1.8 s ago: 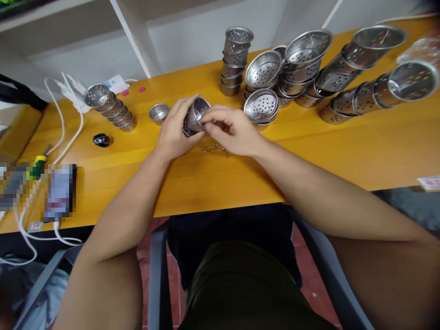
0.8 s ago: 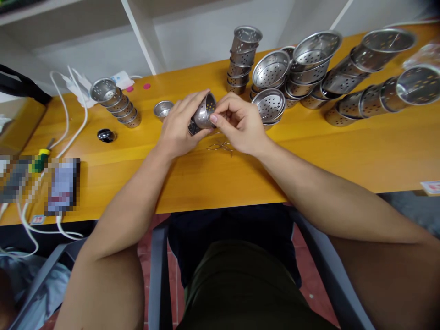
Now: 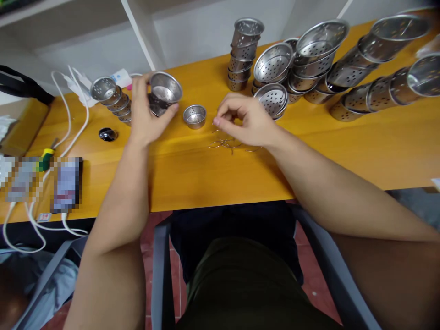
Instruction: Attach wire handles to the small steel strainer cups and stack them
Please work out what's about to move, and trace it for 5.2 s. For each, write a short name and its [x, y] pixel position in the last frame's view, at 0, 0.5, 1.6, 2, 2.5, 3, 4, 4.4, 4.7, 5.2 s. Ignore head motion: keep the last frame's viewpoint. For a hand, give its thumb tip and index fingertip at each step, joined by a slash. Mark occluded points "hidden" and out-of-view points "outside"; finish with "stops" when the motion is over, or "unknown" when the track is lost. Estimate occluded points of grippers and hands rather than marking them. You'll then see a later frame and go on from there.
small steel strainer cup: [165, 90] [156, 101] [154, 94] [199, 112] [206, 119] [206, 114] [163, 94] stops
small steel strainer cup: [157, 106] hidden hidden [167, 99] [167, 99] [167, 99] hidden hidden hidden hidden
left hand: [177, 111]/[159, 79] [161, 107]/[147, 102] [174, 105]/[141, 64] [209, 137]/[193, 84] [216, 144]/[211, 103] [212, 136]/[206, 97] [172, 98]/[158, 86] [170, 102]/[164, 87] [175, 95]/[162, 91] [208, 132]/[192, 109]
right hand: [206, 126]/[219, 125] [211, 134]/[215, 136] [216, 132]/[222, 135] [208, 130]/[197, 121] [201, 129]/[215, 132] [202, 115]/[219, 122] [205, 152]/[211, 151] [204, 149]/[210, 149] [205, 141]/[212, 144] [209, 131]/[206, 124]

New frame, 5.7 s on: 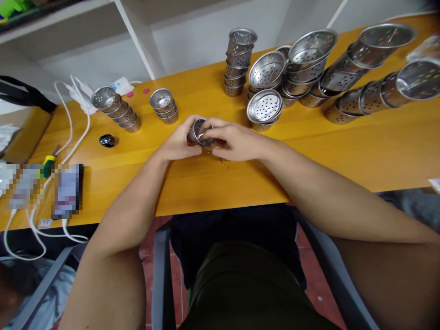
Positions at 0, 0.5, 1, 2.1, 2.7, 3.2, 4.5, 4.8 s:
small steel strainer cup: [169, 118] [169, 118] [169, 118] [169, 118] [181, 129] [203, 142] hidden hidden
small steel strainer cup: [199, 132] [201, 130] [187, 118] [163, 102] [170, 104] [199, 115] [200, 114] [195, 113]
left hand: [205, 153]/[205, 127] [210, 150]/[207, 127] [198, 137]/[188, 107] [180, 114]/[167, 95] [186, 118]/[173, 102] [212, 138]/[200, 108] [210, 143]/[206, 109] [205, 139]/[199, 106]
right hand: [213, 149]/[202, 147] [200, 140]/[215, 136] [213, 129]/[224, 132] [204, 148]/[208, 149] [204, 143]/[209, 145] [197, 133]/[186, 108] [200, 141]/[182, 118] [200, 139]/[191, 96]

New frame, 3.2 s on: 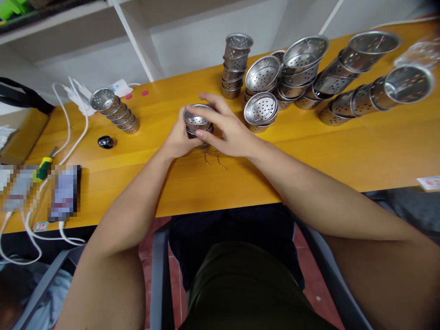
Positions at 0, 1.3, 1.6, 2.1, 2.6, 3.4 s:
small steel strainer cup: [202, 143] hidden hidden [169, 115] stops
small steel strainer cup: [197, 117] [198, 116] [194, 116] [156, 93] [155, 91] [154, 88]
small steel strainer cup: [261, 108] [261, 108] [261, 108] [261, 108] [261, 108] [264, 99]
left hand: [210, 140]/[198, 110] [209, 144]/[204, 111] [204, 140]/[197, 109] [173, 114]/[153, 104] [169, 111]/[147, 99] [193, 117]/[175, 91]
right hand: [195, 135]/[184, 110] [199, 142]/[181, 120] [198, 140]/[190, 99] [202, 138]/[191, 110] [259, 87]/[250, 80] [279, 93]/[267, 92]

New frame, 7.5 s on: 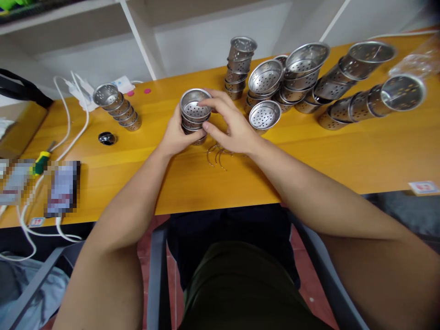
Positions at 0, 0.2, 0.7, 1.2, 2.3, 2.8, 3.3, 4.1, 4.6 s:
small steel strainer cup: [199, 139] [203, 139] [204, 139] [204, 139] [162, 114] stops
small steel strainer cup: [196, 105] [200, 104] [200, 103] [201, 104] [147, 80] stops
small steel strainer cup: [265, 115] [265, 115] [265, 115] [265, 115] [265, 115] [264, 115] [222, 121] [205, 120] [206, 116]
small steel strainer cup: hidden hidden hidden hidden hidden [259, 128] [218, 134] [198, 129] hidden
left hand: [204, 136]/[194, 101] [207, 132]/[197, 105] [211, 132]/[198, 103] [209, 135]/[199, 106] [181, 122]/[159, 109] [202, 130]/[202, 123] [217, 146]/[210, 114] [209, 135]/[207, 111] [216, 133]/[206, 104]
right hand: [196, 131]/[191, 107] [193, 128]/[191, 115] [195, 128]/[197, 116] [197, 123]/[195, 108] [205, 131]/[201, 97] [275, 112]/[283, 113] [223, 123]/[228, 119] [206, 137]/[200, 134] [199, 128]/[213, 128]

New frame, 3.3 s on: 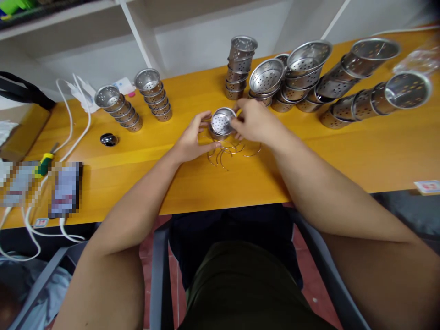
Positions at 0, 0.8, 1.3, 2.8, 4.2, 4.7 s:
small steel strainer cup: [223, 121] [206, 120] [207, 117] [196, 102] stops
small steel strainer cup: [219, 134] [199, 129] hidden [207, 130] [212, 125] [213, 125]
left hand: [219, 146]/[211, 114] [210, 135]/[208, 111] [217, 133]/[207, 104] [189, 118]/[178, 103] [224, 148]/[215, 113] [222, 144]/[216, 114]
right hand: [224, 123]/[229, 119] [207, 138]/[201, 134] [200, 128]/[214, 129] [213, 137]/[208, 134] [208, 119]/[205, 115] [208, 113]/[208, 116]

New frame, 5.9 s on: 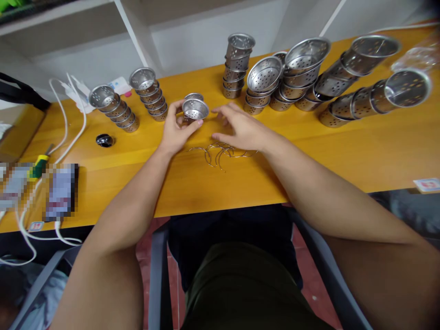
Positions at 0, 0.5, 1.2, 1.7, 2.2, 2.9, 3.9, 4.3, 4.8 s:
small steel strainer cup: [195, 110] [201, 87] [187, 100] stops
stack of steel strainer cups: [238, 58] [238, 58] [238, 58] [238, 58] [236, 56] [205, 54] [204, 120] stops
left hand: [199, 127]/[185, 105] [196, 123]/[180, 109] [198, 126]/[182, 109] [199, 125]/[184, 111] [197, 122]/[184, 111] [205, 124]/[180, 92] [216, 142]/[202, 108] [219, 142]/[205, 110] [217, 140]/[205, 113]
right hand: [210, 137]/[208, 118] [190, 108]/[196, 82] [178, 106]/[189, 95] [181, 91]/[190, 77] [204, 52]/[217, 22] [203, 89]/[194, 46] [204, 112]/[206, 104] [204, 107]/[204, 109] [204, 106]/[207, 108]

